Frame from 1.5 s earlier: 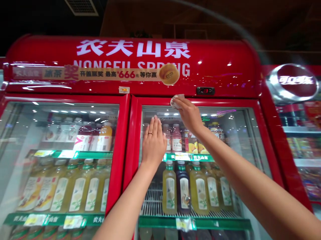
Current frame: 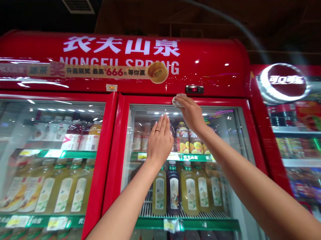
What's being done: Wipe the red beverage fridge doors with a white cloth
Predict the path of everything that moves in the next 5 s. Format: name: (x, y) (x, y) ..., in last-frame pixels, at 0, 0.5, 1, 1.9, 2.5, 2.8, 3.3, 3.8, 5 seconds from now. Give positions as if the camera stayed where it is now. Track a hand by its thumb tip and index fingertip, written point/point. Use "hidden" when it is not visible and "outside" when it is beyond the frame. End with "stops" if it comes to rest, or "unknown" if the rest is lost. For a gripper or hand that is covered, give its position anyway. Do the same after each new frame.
white cloth: (178, 101) (183, 101) (185, 101) (190, 104) (199, 103) (197, 107) (200, 105) (209, 107) (223, 103)
left hand: (169, 134)/(170, 116) (172, 136)/(177, 119) (170, 136)/(176, 120) (170, 136)/(177, 118) (171, 136)/(177, 118) (170, 136)/(176, 119) (200, 138)/(201, 121) (201, 139)/(201, 123) (214, 137)/(214, 121)
right hand: (181, 106)/(171, 100) (186, 108)/(176, 100) (189, 108)/(179, 100) (194, 109)/(184, 102) (199, 109)/(191, 100) (201, 111)/(190, 105) (207, 110)/(195, 106) (214, 113)/(204, 107) (224, 110)/(215, 102)

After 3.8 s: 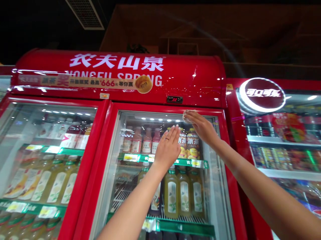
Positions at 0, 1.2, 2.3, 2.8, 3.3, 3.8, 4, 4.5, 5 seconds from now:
white cloth: (187, 115) (199, 112) (213, 113) (214, 114) (215, 115) (213, 121) (206, 124) (201, 124) (197, 124)
left hand: (178, 144)/(180, 129) (190, 143)/(191, 128) (191, 144)/(195, 127) (191, 144)/(196, 127) (191, 144)/(195, 127) (191, 145)/(195, 128) (190, 146)/(194, 129) (189, 145)/(194, 131) (162, 144)/(171, 129)
right hand: (191, 121)/(182, 115) (201, 119)/(193, 112) (215, 117)/(208, 108) (217, 119)/(208, 111) (219, 121)/(210, 111) (215, 127)/(206, 119) (210, 129)/(200, 121) (206, 129)/(196, 122) (202, 129)/(192, 121)

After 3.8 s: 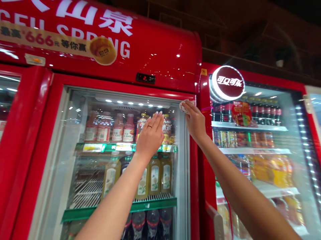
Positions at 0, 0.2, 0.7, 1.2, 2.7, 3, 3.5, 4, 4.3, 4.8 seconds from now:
white cloth: (184, 106) (178, 109) (173, 109) (169, 109) (151, 106) (159, 106) (158, 107) (142, 110) (140, 101) (137, 100)
left hand: (161, 131)/(165, 113) (160, 132)/(165, 115) (160, 132)/(165, 116) (128, 131)/(136, 113) (126, 136)/(128, 117) (126, 136)/(125, 118) (126, 137)/(131, 119) (110, 132)/(113, 114) (110, 132)/(113, 114) (110, 133)/(116, 116)
right hand: (186, 112)/(179, 103) (181, 115)/(172, 106) (177, 115)/(168, 106) (173, 114)/(163, 106) (156, 114)/(146, 105) (163, 114)/(154, 104) (161, 115)/(152, 105) (145, 113)/(139, 107) (143, 105)/(136, 99) (141, 104)/(133, 97)

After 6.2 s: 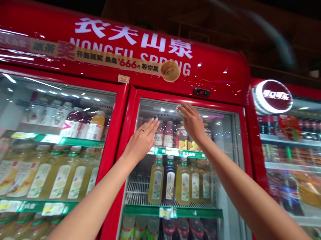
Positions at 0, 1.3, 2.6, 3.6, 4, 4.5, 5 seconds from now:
white cloth: (180, 109) (155, 107) (139, 102) (138, 114) (148, 112) (151, 114) (155, 114)
left hand: (151, 136)/(160, 122) (136, 131)/(138, 115) (125, 142)/(129, 124) (126, 141)/(129, 125) (126, 141)/(131, 125) (140, 143)/(143, 126) (140, 145)/(142, 127)
right hand: (184, 116)/(173, 108) (159, 113)/(149, 110) (145, 108)/(133, 103) (144, 119)/(133, 116) (152, 118)/(140, 114) (156, 122)/(145, 114) (158, 124)/(149, 112)

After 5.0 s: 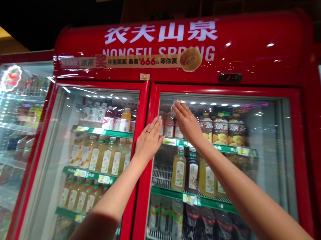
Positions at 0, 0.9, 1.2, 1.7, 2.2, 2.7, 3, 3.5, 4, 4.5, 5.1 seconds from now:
white cloth: (175, 107) (191, 109) (189, 112) (194, 111) (203, 109) (207, 110) (217, 115) (223, 118) (232, 119) (240, 120) (248, 119)
left hand: (163, 135)/(163, 119) (182, 140)/(183, 123) (182, 143)/(184, 128) (181, 143)/(184, 128) (181, 143)/(184, 129) (182, 143)/(185, 129) (181, 143)/(184, 128) (179, 143)/(184, 129) (212, 150)/(224, 134) (229, 148)/(242, 133) (228, 148)/(243, 133)
right hand: (178, 116)/(169, 105) (197, 119)/(186, 108) (195, 121)/(183, 111) (200, 117)/(189, 108) (207, 118)/(198, 105) (211, 117)/(202, 108) (220, 123)/(210, 114) (228, 127)/(215, 118) (237, 130)/(225, 120) (246, 129)/(233, 119) (255, 128)/(240, 119)

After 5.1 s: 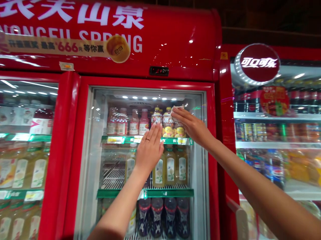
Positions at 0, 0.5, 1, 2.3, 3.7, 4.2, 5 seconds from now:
white cloth: (175, 112) (181, 112) (191, 112) (206, 115) (204, 111) (205, 110) (190, 116)
left hand: (161, 141)/(162, 126) (160, 141)/(163, 126) (181, 142)/(185, 126) stops
right hand: (181, 120)/(168, 113) (188, 120)/(175, 112) (196, 120)/(185, 111) (207, 121)/(199, 112) (204, 120)/(199, 108) (205, 120)/(201, 108) (192, 120)/(185, 116)

